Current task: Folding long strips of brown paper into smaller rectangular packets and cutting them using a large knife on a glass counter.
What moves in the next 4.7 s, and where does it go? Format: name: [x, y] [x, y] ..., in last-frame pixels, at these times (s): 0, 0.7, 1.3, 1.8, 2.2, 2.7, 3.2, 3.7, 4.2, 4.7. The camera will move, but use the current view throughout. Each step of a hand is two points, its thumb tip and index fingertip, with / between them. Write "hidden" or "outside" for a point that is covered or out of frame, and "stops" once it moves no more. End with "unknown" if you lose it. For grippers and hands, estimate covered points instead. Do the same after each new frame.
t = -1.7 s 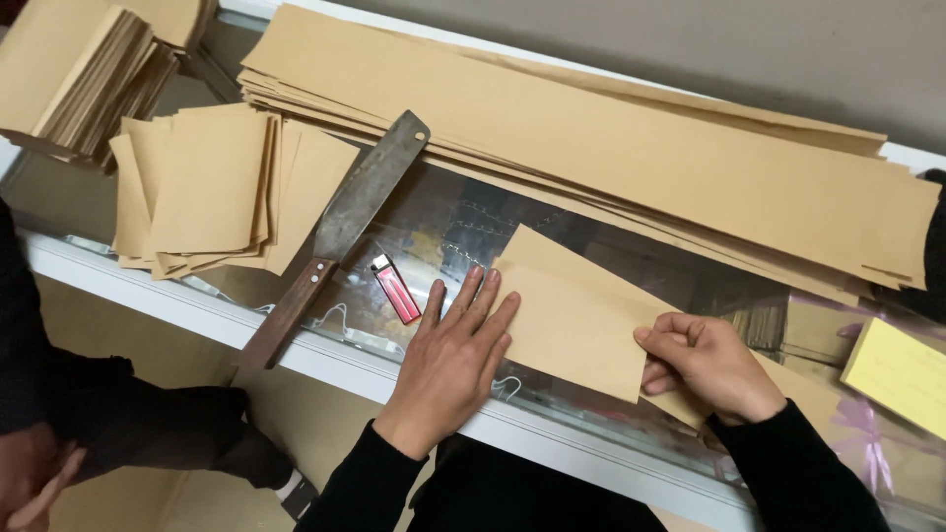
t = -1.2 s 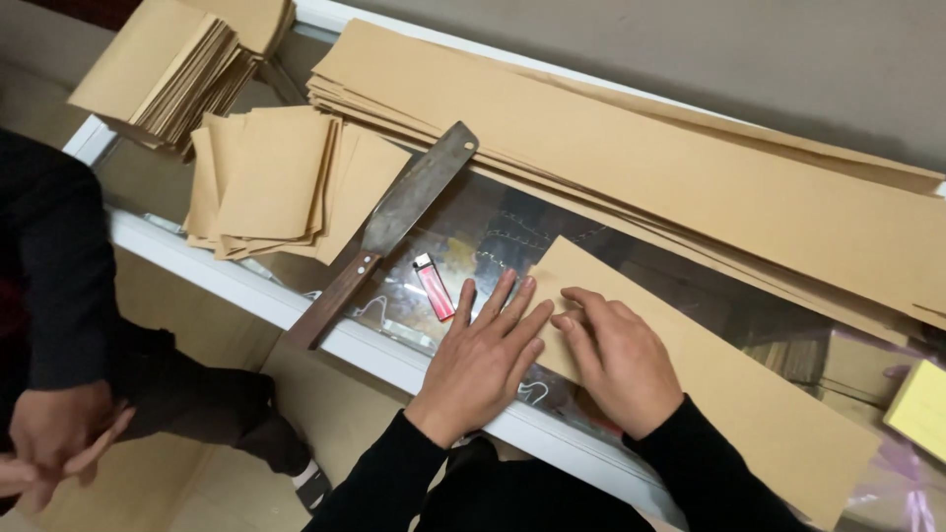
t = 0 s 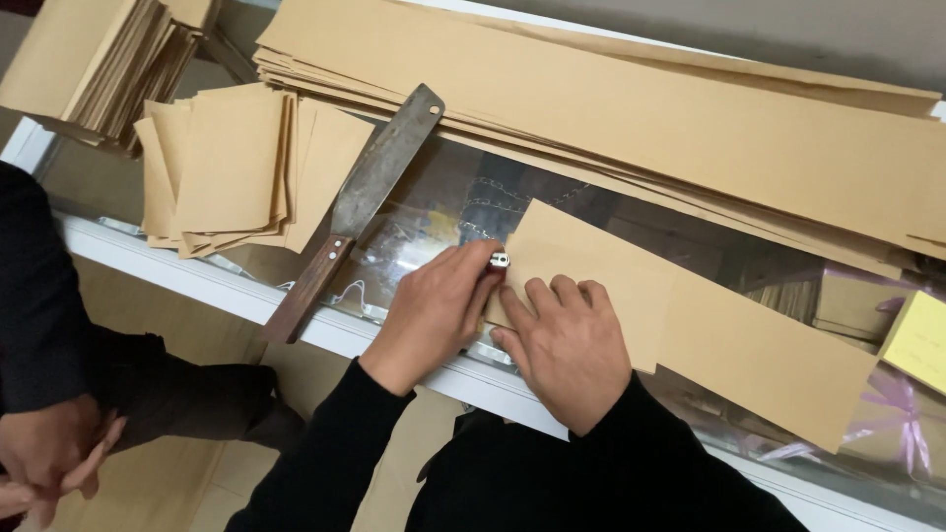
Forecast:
large knife with wooden handle: [355, 211] [355, 211] [355, 211] [355, 211] [355, 211] [355, 211] [355, 211] [355, 211] [352, 224] [435, 272]
red lighter: [497, 266] [499, 226] [461, 315] [452, 330] [458, 288] stops
folded brown paper sheet: [579, 300] [575, 294] [578, 302] [577, 307] [573, 296] [573, 316] [555, 336] [595, 297] [652, 274] [682, 259]
left hand: [497, 281]/[506, 257] [502, 245]/[501, 223] [467, 325]/[472, 308] [463, 335]/[460, 302] [451, 291]/[437, 253] [467, 302]/[447, 259] [485, 307]/[488, 319] [398, 264]/[373, 229] [358, 265]/[313, 217] [423, 311]/[393, 268]
right hand: [495, 331]/[505, 297] [505, 328]/[513, 294] [517, 330]/[516, 297] [548, 325]/[546, 288] [568, 321]/[611, 244] [599, 296]/[606, 288] [578, 351]/[568, 355] [608, 317]/[594, 315] [662, 282]/[643, 298] [689, 271]/[669, 278]

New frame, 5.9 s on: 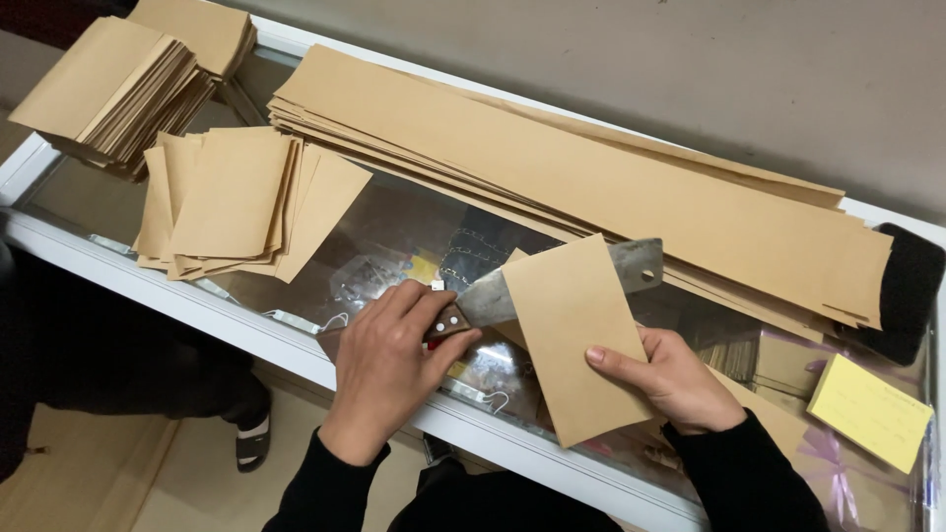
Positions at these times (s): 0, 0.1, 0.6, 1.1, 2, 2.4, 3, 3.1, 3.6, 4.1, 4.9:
large knife with wooden handle: [489, 300] [487, 300] [480, 312] [440, 321] [464, 319] [439, 320] [473, 324] [463, 325] [460, 329] [483, 320] [367, 272]
folded brown paper sheet: [581, 338] [584, 340] [586, 346] [602, 348] [600, 354] [608, 351] [587, 365] [590, 365] [596, 365] [583, 372] [598, 372]
left hand: [478, 338]/[451, 298] [475, 335]/[448, 298] [467, 343]/[442, 305] [422, 355]/[397, 318] [446, 353]/[423, 314] [427, 361]/[401, 323] [459, 357]/[435, 319] [450, 359]/[426, 319] [448, 362]/[425, 321] [468, 351]/[444, 312] [370, 312]/[340, 280]
right hand: [591, 356]/[576, 352] [594, 357]/[580, 354] [602, 361]/[593, 366] [612, 360]/[602, 367] [610, 366]/[597, 371] [617, 363]/[602, 367] [598, 377]/[584, 374] [604, 378]/[588, 372] [609, 378]/[592, 374] [597, 383]/[585, 382] [615, 383]/[598, 377]

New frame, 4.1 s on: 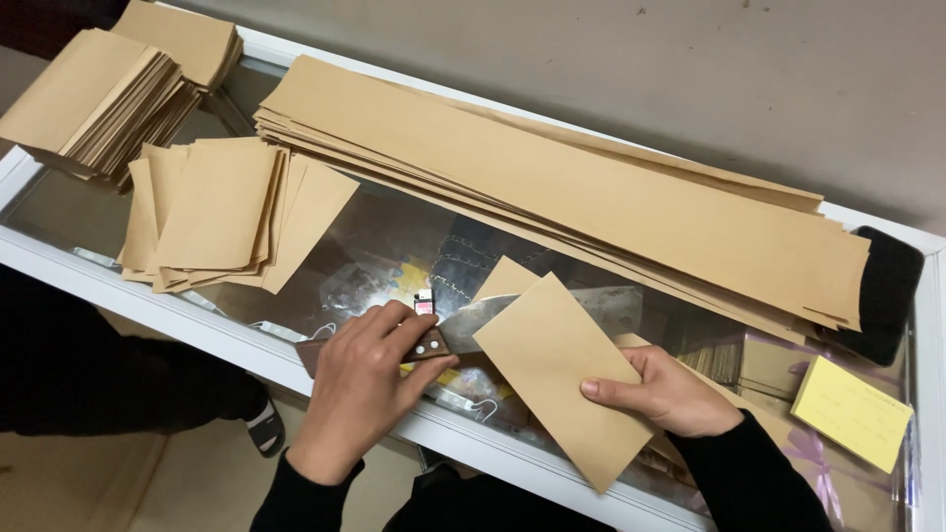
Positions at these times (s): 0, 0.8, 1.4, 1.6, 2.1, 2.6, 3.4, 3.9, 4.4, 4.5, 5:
large knife with wooden handle: [470, 328] [353, 283] [378, 274] stops
folded brown paper sheet: [571, 378] [585, 378] [595, 323] [579, 317] [507, 292] [221, 203] [213, 200] stops
long brown paper strip: [625, 389] [625, 389] [625, 389] [625, 389] [625, 389] [625, 389] [626, 363] [626, 369] [632, 373] [633, 370] [499, 280]
left hand: [454, 359]/[430, 321] [356, 323]/[325, 290] [383, 308]/[350, 276] [449, 335]/[415, 273] [438, 335]/[434, 312] [163, 246]/[134, 237] [482, 358]/[479, 332] [512, 323]/[476, 290] [524, 317]/[499, 289] [533, 319]/[513, 315] [388, 243]/[381, 246]
right hand: [584, 389]/[573, 388] [603, 389]/[586, 382] [610, 339]/[585, 346] [594, 335]/[571, 334] [555, 339]/[531, 333] [589, 316]/[570, 307] [575, 366]/[616, 302] [573, 365]/[607, 313] [569, 366]/[605, 317] [567, 366]/[607, 314] [649, 392]/[649, 371]

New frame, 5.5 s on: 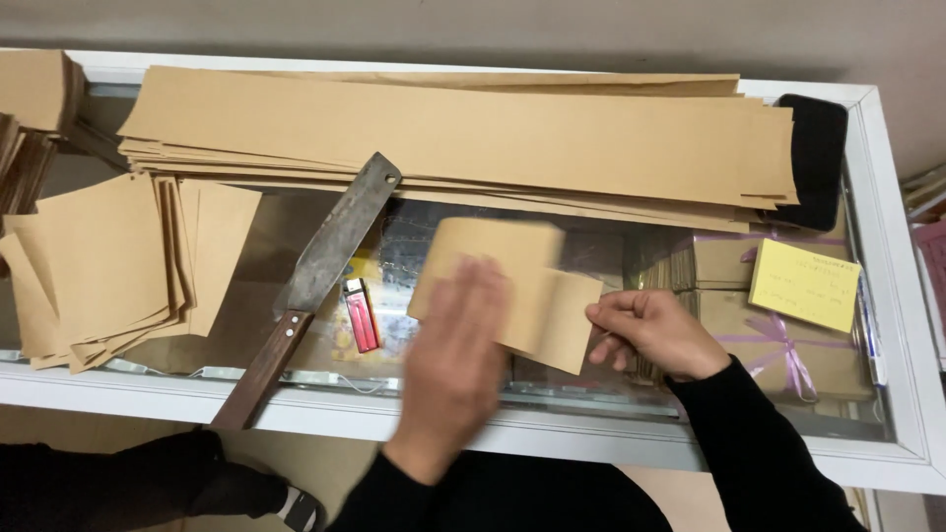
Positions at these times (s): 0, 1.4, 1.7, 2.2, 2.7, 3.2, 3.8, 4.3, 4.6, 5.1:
long brown paper strip: [506, 291] [517, 309] [515, 309] [516, 311] [514, 311] [513, 311] [513, 310] [512, 309] [515, 306] [507, 303]
left hand: [488, 335]/[495, 280] [467, 330]/[464, 276] [468, 328]/[466, 279] [469, 330]/[468, 281] [471, 328]/[468, 286] [471, 329]/[466, 286] [471, 329]/[466, 286] [472, 330]/[467, 288] [479, 329]/[468, 287] [465, 323]/[455, 274]
right hand: [588, 313]/[586, 326] [582, 315]/[587, 331] [581, 316]/[587, 331] [580, 317]/[586, 332] [582, 314]/[585, 333] [581, 314]/[583, 330] [581, 313]/[583, 331] [582, 314]/[586, 332] [587, 308]/[594, 324] [480, 307]/[480, 287]

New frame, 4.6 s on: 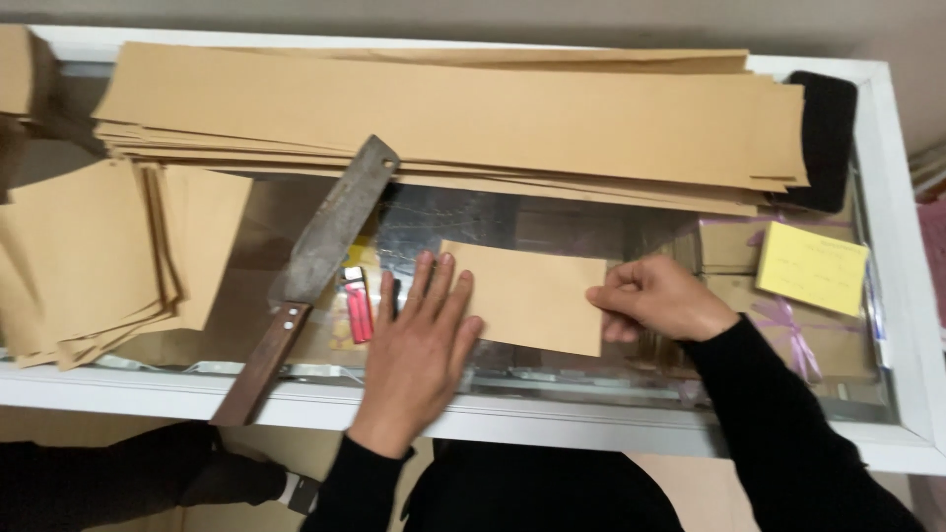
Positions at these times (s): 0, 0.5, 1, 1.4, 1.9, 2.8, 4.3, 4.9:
red lighter: [358, 304] [358, 304] [354, 296] [375, 304] [423, 270] [420, 260] [374, 331] [382, 352]
long brown paper strip: [520, 297] [516, 295] [513, 296] [512, 295] [513, 296] [512, 295] [517, 301] [507, 311]
left hand: [484, 321]/[472, 278] [470, 316]/[458, 265] [369, 314]/[350, 284] [384, 317]/[369, 281] [424, 283]/[425, 265] [423, 277]/[423, 253] [385, 337]/[352, 281] [419, 332]/[388, 273]
right hand: [593, 296]/[599, 313] [484, 299]/[484, 277] [444, 339]/[456, 282] [440, 347]/[452, 285] [437, 349]/[452, 286] [444, 345]/[448, 290] [550, 312]/[574, 239] [566, 318]/[568, 313]

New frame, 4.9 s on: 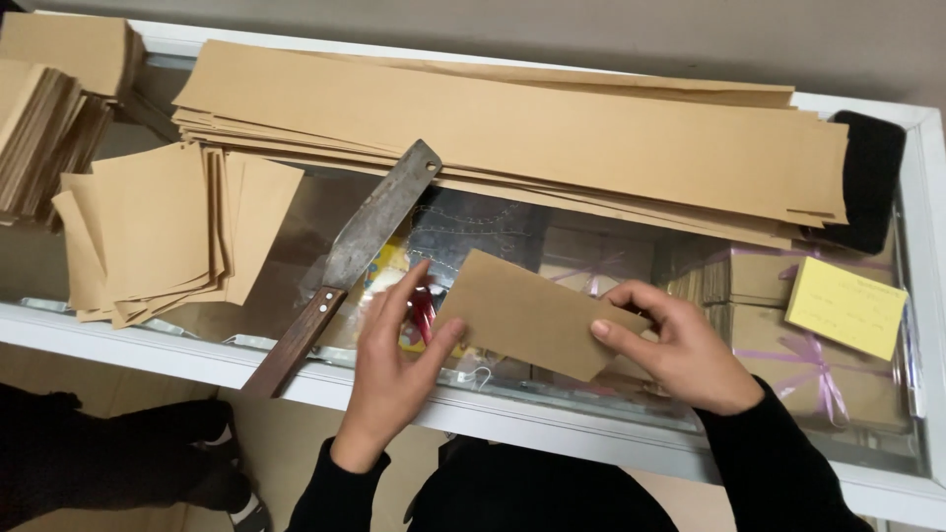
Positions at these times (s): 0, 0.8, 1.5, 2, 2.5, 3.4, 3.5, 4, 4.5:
large knife with wooden handle: [343, 267] [343, 271] [416, 296] [428, 301] [458, 293] [493, 300] [480, 303] [479, 311] [490, 307]
long brown paper strip: [538, 313] [600, 293] [656, 291] [655, 292] [629, 289] [611, 315] [616, 315] [623, 318] [618, 327]
left hand: [454, 323]/[430, 265] [363, 306]/[318, 263] [408, 334]/[380, 298] [418, 337]/[395, 301] [453, 329]/[423, 299] [481, 333]/[454, 298] [471, 336]/[442, 301] [472, 346]/[447, 309] [481, 343]/[453, 304]
right hand: [595, 327]/[597, 323] [615, 312]/[608, 314] [667, 298]/[649, 308] [668, 297]/[647, 307] [642, 307]/[631, 311] [622, 330]/[609, 336] [627, 329]/[616, 336] [635, 335]/[623, 338] [633, 343]/[619, 343]

